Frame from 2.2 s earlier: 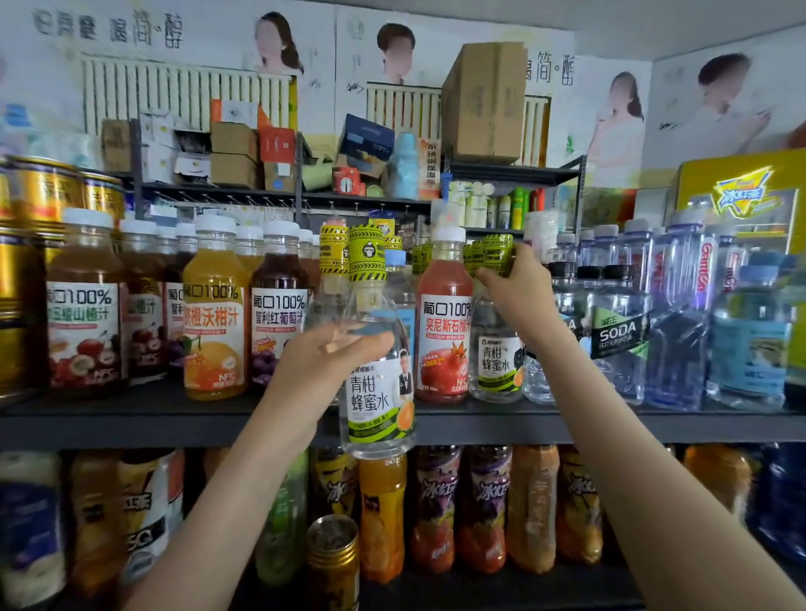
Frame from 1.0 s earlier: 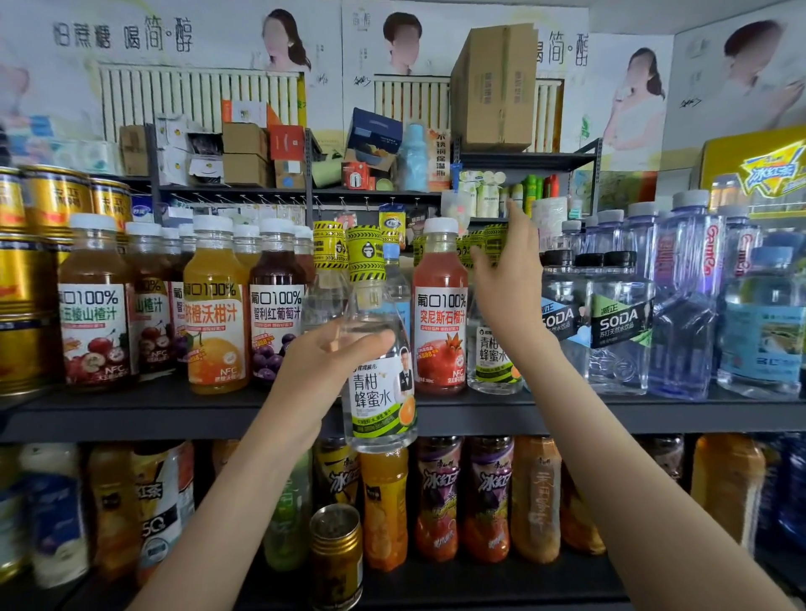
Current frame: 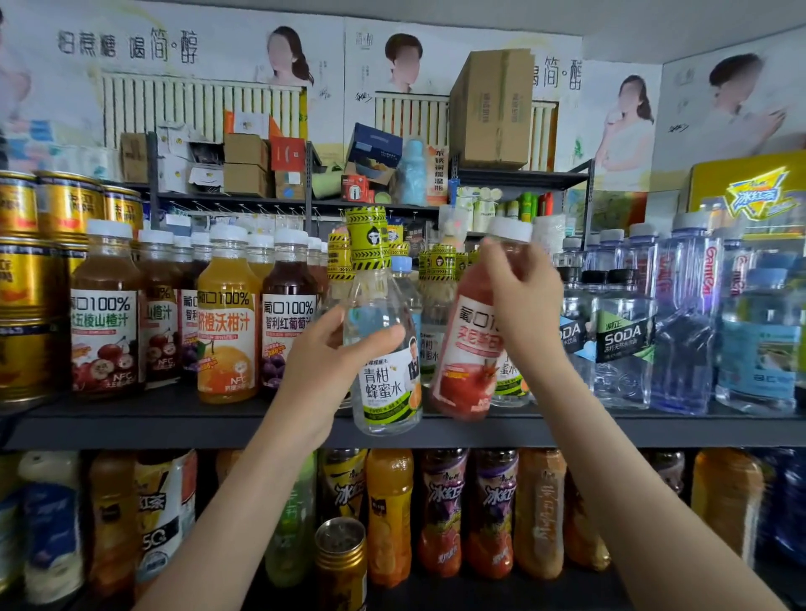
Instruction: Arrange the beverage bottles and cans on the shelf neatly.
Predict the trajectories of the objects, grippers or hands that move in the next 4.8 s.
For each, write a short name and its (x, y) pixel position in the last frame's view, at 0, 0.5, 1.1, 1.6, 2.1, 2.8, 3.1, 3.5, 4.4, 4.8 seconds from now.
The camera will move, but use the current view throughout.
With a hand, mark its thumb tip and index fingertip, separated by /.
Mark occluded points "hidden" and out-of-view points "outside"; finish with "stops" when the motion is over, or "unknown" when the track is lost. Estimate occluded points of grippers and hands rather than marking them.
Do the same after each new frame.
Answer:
green-label honey water bottle: (380, 338) (456, 330) (456, 321) (458, 323) stops
red pomegranate juice bottle: (481, 321) (583, 345) (581, 352) (562, 375) (493, 392) (179, 375) (85, 361) (95, 355) (97, 334) (108, 326)
purple grape juice bottle: (290, 312) (290, 312) (290, 312) (290, 312) (290, 312) (290, 312) (290, 312) (290, 312) (294, 315) (267, 303)
orange juice bottle: (228, 315) (228, 315) (228, 315) (228, 315) (228, 315) (228, 315) (228, 315) (227, 308) (190, 311) (190, 311)
left hand: (402, 334)/(395, 312) (493, 322)/(449, 302) (483, 317)/(425, 288) (481, 329)/(432, 294) (532, 412)/(493, 353) (211, 368)/(210, 350) (112, 347)/(134, 340) (127, 341)/(141, 337) (122, 321)/(145, 318) (128, 314)/(156, 311)
right hand: (481, 239)/(484, 251) (568, 252)/(571, 274) (567, 257)/(573, 290) (547, 280)/(553, 309) (483, 296)/(478, 313) (271, 327)/(280, 297) (206, 338)/(279, 302) (201, 360)/(269, 329) (262, 242)/(283, 249) (219, 215)/(235, 231)

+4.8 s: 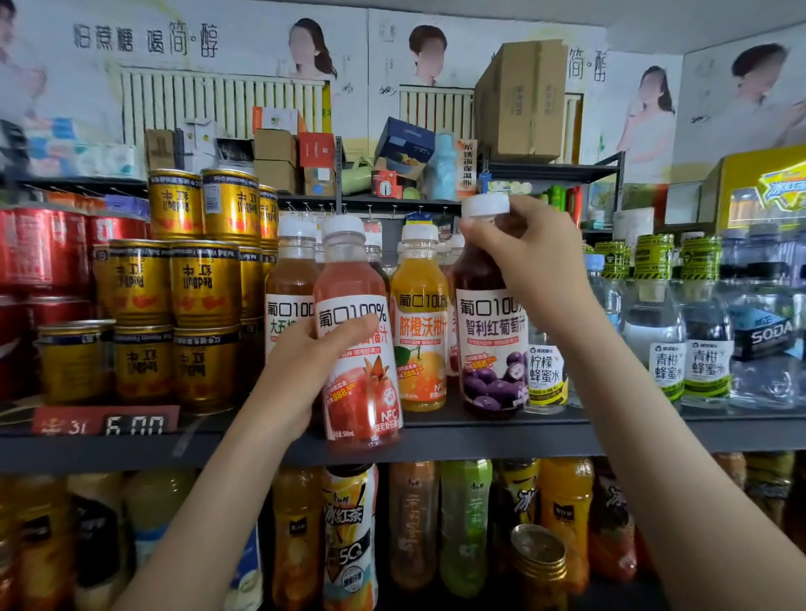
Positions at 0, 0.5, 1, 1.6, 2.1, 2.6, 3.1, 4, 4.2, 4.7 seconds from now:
red pomegranate juice bottle: (355, 338) (274, 345) (233, 353) (409, 341) (506, 318) (476, 319) (480, 307) stops
purple grape juice bottle: (491, 309) (384, 322) (359, 320) stops
blue-label water bottle: (602, 300) (602, 300) (602, 300) (602, 300) (602, 300) (602, 300) (596, 311) (586, 332) (590, 333) (729, 339)
left hand: (381, 324)/(372, 320) (306, 334)/(308, 325) (265, 341)/(267, 328) (455, 346)/(443, 324) (432, 293)/(402, 257) (448, 298)/(405, 238) (463, 321)/(432, 267) (526, 356)/(504, 304) (543, 360)/(520, 309) (605, 361)/(587, 329)
right hand: (465, 217)/(479, 234) (360, 237)/(373, 250) (338, 245)/(357, 245) (413, 230)/(400, 260) (505, 242)/(495, 249) (471, 251)/(474, 243) (541, 262)/(571, 222) (559, 278)/(585, 251) (572, 268)/(592, 261) (768, 224)/(733, 250)

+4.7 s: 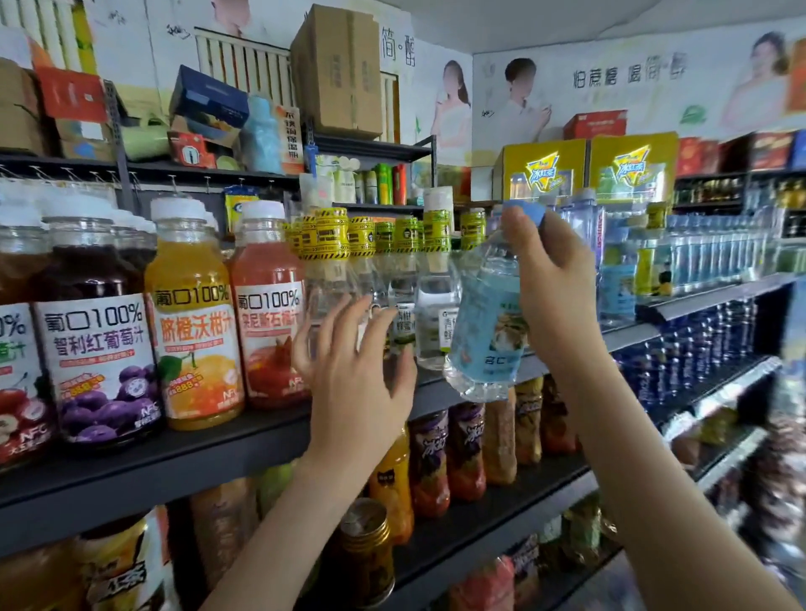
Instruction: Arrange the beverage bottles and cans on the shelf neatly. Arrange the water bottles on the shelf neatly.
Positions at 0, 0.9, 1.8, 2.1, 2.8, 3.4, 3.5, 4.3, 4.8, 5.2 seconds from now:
blue-label water bottle: (496, 309) outside outside outside outside outside outside outside stops
yellow lemon soda bottle: hidden hidden (767, 252) (767, 252) (759, 250) (787, 249) (797, 248) (802, 253) (804, 255) outside
left hand: (408, 342)/(394, 312) outside/(792, 343) outside outside (783, 238)/(772, 219) outside/(797, 222) outside/(805, 221) outside/(798, 223) outside/(799, 234) outside/(798, 233)
right hand: (512, 207)/(493, 231) (796, 332)/(791, 332) outside outside outside outside outside (772, 257)/(768, 247) (777, 254)/(775, 254) (787, 231)/(784, 220)

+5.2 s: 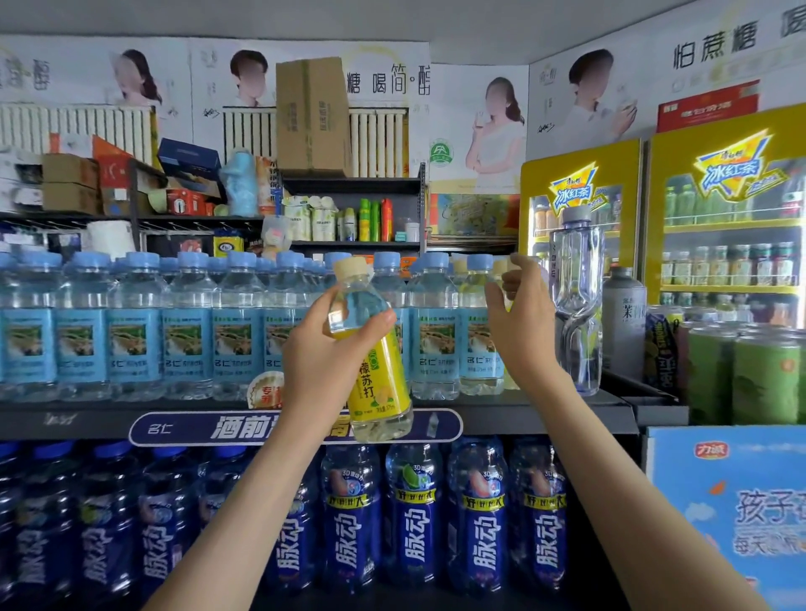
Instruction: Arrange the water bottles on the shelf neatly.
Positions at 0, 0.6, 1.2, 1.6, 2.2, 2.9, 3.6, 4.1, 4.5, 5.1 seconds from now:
blue-label water bottle: (479, 328) (484, 320) (589, 348) (650, 364) (614, 384) (598, 406) (308, 424) outside outside outside
yellow lemon soda bottle: (370, 350) (378, 351) (487, 323) (506, 313) (502, 307) (498, 326) (498, 326) hidden hidden hidden
left hand: (397, 312)/(368, 284) (409, 311)/(372, 283) (533, 295)/(472, 258) (533, 302)/(475, 258) (514, 358)/(490, 288) (447, 367)/(472, 297) (322, 421)/(319, 396) outside outside outside
right hand: (491, 279)/(510, 252) (470, 262)/(490, 246) (586, 251)/(578, 265) (639, 268)/(633, 280) (607, 293)/(601, 313) (593, 308)/(581, 328) (300, 319)/(305, 343) outside outside outside

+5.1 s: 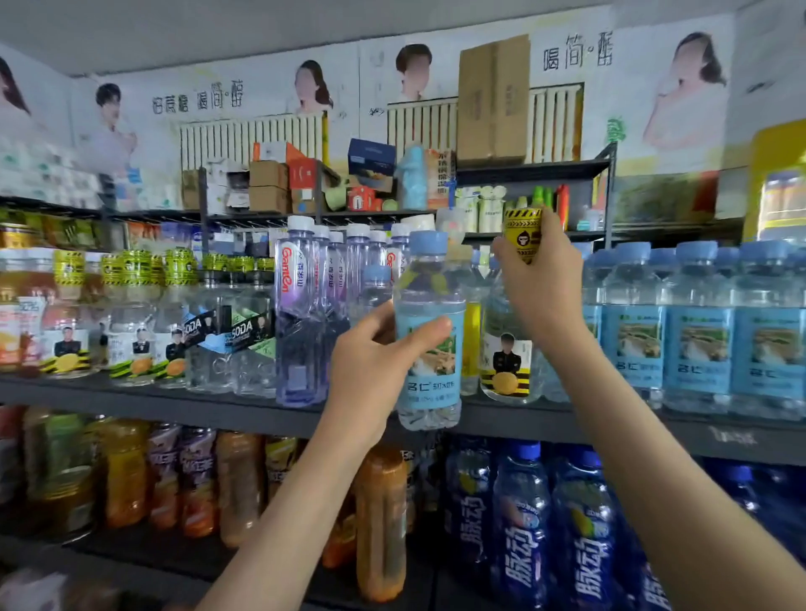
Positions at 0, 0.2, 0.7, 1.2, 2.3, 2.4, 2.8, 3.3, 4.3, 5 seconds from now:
blue-label water bottle: (428, 334) (460, 317) (523, 324) (520, 322) (547, 322) stops
yellow-label honey water bottle: (514, 315) (551, 307) (662, 347) (639, 351) (435, 460) (383, 472) (168, 439) outside (59, 314) (43, 315)
left hand: (445, 326)/(436, 314) (484, 315)/(466, 293) (569, 307)/(525, 312) (564, 344)/(489, 300) (448, 508)/(444, 483) (406, 509)/(410, 478) (182, 463)/(190, 446) outside (61, 345)/(75, 322) (72, 360)/(79, 327)
right hand: (504, 231)/(520, 214) (555, 206)/(559, 219) (661, 239)/(663, 244) (644, 244)/(646, 257) (430, 376)/(429, 362) (384, 404)/(373, 397) (129, 428)/(155, 418) outside (60, 342)/(103, 321) (75, 351)/(98, 334)

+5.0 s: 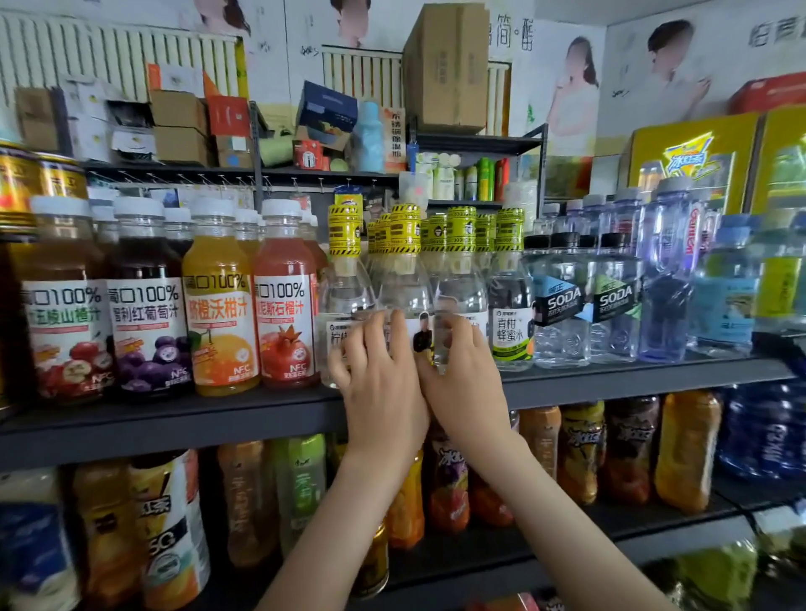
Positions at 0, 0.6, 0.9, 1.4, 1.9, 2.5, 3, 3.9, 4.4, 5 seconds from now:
yellow-label honey water bottle: (405, 302) (475, 307) hidden hidden hidden hidden hidden hidden hidden hidden
yellow lemon soda bottle: (778, 271) (778, 271) (778, 271) (775, 275) outside outside outside outside outside outside
left hand: (401, 362)/(395, 317) (779, 374)/(745, 324) outside outside/(744, 267) outside outside outside outside outside outside
right hand: (413, 350)/(434, 323) (785, 364)/(803, 346) outside outside outside outside outside outside outside outside

